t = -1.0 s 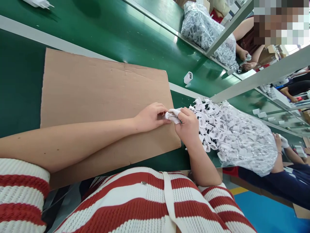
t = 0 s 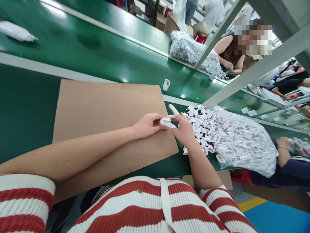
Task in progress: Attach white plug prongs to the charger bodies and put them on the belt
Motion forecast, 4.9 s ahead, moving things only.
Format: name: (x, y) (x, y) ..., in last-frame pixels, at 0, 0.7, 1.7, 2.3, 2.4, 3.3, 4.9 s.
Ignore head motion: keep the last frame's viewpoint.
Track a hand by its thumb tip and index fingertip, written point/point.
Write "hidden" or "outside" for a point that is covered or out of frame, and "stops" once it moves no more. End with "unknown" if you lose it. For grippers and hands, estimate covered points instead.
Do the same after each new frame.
white charger body: (164, 122) (146, 81) (114, 72) (114, 72) (114, 72) (114, 72) hidden
white plug prong cap: (166, 120) (149, 77) (112, 65) (112, 65) (112, 65) (112, 65) hidden
white charger body: (166, 85) (166, 85) (168, 106) (159, 122) (159, 122) (157, 121) (159, 78)
white plug prong cap: hidden (211, 124) (224, 132) (160, 120) (159, 120) (159, 120) (165, 76)
left hand: (167, 126)/(166, 122) (149, 84)/(144, 80) (163, 108)/(165, 98) (166, 127)/(165, 124) (166, 127)/(164, 124) (165, 126)/(163, 125) (151, 78)/(138, 61)
right hand: (171, 122)/(167, 116) (185, 117)/(183, 115) (188, 120)/(185, 108) (169, 121)/(166, 118) (169, 121)/(165, 118) (170, 120)/(165, 118) (178, 126)/(177, 121)

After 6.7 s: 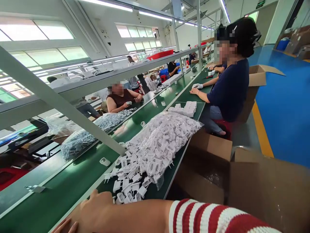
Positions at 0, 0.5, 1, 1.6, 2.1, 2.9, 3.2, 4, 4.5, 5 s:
white charger body: (105, 162) (105, 162) (105, 162) (105, 162) (100, 187) outside outside outside outside outside
white plug prong cap: hidden (76, 219) (75, 222) outside outside hidden outside outside outside hidden
white charger body: hidden (119, 152) (119, 152) (119, 152) (119, 152) (119, 152) (119, 152) (119, 152) (119, 152) (81, 202)
white plug prong cap: hidden hidden hidden hidden hidden hidden hidden outside (93, 218) outside
right hand: (86, 224)/(85, 214) (78, 225)/(85, 220) (91, 219)/(92, 205) (60, 229)/(70, 211) outside/(68, 213) outside outside outside (100, 214)/(91, 217) outside

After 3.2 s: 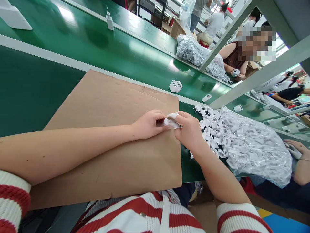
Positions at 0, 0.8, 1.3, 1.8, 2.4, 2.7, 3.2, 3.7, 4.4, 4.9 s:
white charger body: (166, 122) (167, 100) (63, 14) stops
white plug prong cap: (169, 120) (169, 95) (124, 64) (37, 6) stops
white charger body: (178, 86) (178, 86) (178, 86) (149, 82) (164, 121) (167, 122) (168, 123) (168, 124) (166, 124) (163, 124)
white plug prong cap: hidden (188, 125) (191, 122) (194, 115) (180, 119) (177, 119) (170, 121) (169, 121) (173, 120) (176, 119)
white charger body: (207, 98) (207, 98) (207, 98) (207, 98) (207, 98) (207, 98) (207, 98) (207, 98) (207, 98) (147, 71)
left hand: (171, 128)/(168, 126) (164, 103)/(162, 96) (154, 70)/(139, 53) (164, 95)/(160, 75) (172, 128)/(170, 121) (173, 128)/(170, 124) (172, 128)/(167, 126) (172, 128)/(165, 127) (124, 62)/(105, 46) (139, 70)/(136, 69)
right hand: (178, 124)/(171, 124) (185, 125)/(183, 116) (192, 125)/(186, 117) (194, 118)/(191, 110) (181, 119)/(182, 114) (179, 121)/(179, 116) (174, 122)/(169, 114) (175, 123)/(169, 117) (178, 126)/(169, 121) (179, 126)/(170, 119)

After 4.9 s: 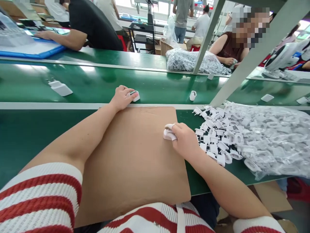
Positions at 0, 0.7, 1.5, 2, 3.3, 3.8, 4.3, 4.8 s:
white charger body: (169, 135) (171, 137) (188, 121) (184, 100) (158, 104) stops
white plug prong cap: (170, 129) (172, 133) (191, 115) (184, 95) (129, 102) stops
white charger body: (135, 96) (160, 118) stops
white charger body: (193, 96) (193, 96) (160, 104) (163, 142) (161, 138) (154, 140) (153, 140) (156, 143)
white plug prong cap: hidden hidden hidden hidden (164, 131) (155, 138) (157, 139) (161, 138)
left hand: (135, 94)/(134, 94) (169, 111)/(166, 100) (164, 112)/(162, 100) (169, 154)/(170, 136) (169, 145)/(169, 140) (167, 144)/(166, 142) (167, 144)/(165, 144) (165, 142)/(165, 138)
right hand: (176, 135)/(166, 130) (172, 137)/(168, 132) (188, 121)/(185, 112) (192, 101)/(190, 93) (167, 132)/(171, 127) (165, 137)/(160, 134) (169, 137)/(161, 138) (171, 140)/(168, 127)

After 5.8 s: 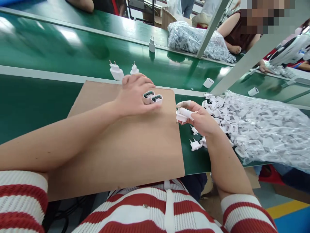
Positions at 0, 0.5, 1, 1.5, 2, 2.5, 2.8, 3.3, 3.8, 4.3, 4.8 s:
white charger body: (157, 100) (161, 115) (163, 119) (163, 120) (158, 120) (158, 121) (156, 117) (128, 69) (118, 67) stops
white plug prong cap: (182, 116) (181, 113) (169, 115) (165, 116) (158, 118) (157, 119) (156, 114) (125, 62) (114, 60) stops
white charger body: (208, 83) (208, 83) (208, 83) (208, 83) (208, 83) (208, 83) (208, 83) (208, 83) (159, 67) (165, 118) (165, 119)
white plug prong cap: hidden hidden hidden hidden hidden hidden hidden (185, 113) (187, 108) (180, 105) (174, 107)
left hand: (159, 101)/(154, 90) (161, 117)/(167, 114) (167, 128)/(167, 115) (166, 126)/(167, 121) (165, 125)/(165, 123) (165, 125)/(166, 122) (162, 118)/(162, 111) (135, 72)/(126, 63) (164, 74)/(160, 70) (170, 123)/(170, 115) (168, 126)/(167, 120)
right hand: (179, 109)/(178, 107) (175, 119)/(178, 104) (174, 119)/(171, 107) (169, 117)/(169, 113) (165, 118)/(162, 114) (167, 117)/(164, 116) (174, 117)/(172, 103) (186, 116)/(184, 108) (182, 107)/(183, 101) (183, 99)/(178, 104) (178, 110)/(177, 103)

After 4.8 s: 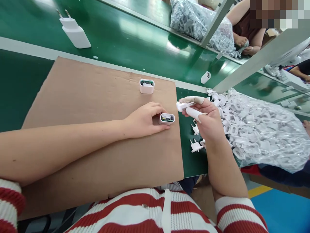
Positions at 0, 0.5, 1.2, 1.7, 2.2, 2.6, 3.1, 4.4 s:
white charger body: (167, 118) (162, 118) (160, 119) (170, 117) (157, 57) (144, 51) stops
white plug prong cap: (182, 106) (167, 116) (163, 117) (169, 112) (156, 48) (143, 41) stops
white charger body: (205, 78) (205, 78) (205, 78) (205, 78) (205, 78) (181, 63) (186, 118) (164, 119)
white plug prong cap: hidden hidden hidden hidden (201, 112) (199, 102) (197, 100) (167, 117)
left hand: (170, 127)/(168, 119) (169, 124)/(167, 122) (169, 124)/(164, 124) (170, 117)/(169, 110) (152, 64)/(137, 50) (173, 70)/(165, 63) (174, 117)/(172, 111) (170, 124)/(167, 120)
right hand: (184, 110)/(184, 101) (172, 118)/(170, 113) (170, 117)/(166, 114) (181, 121)/(182, 103) (203, 113)/(195, 108) (201, 103)/(200, 96) (198, 101)/(195, 99) (173, 116)/(169, 111)

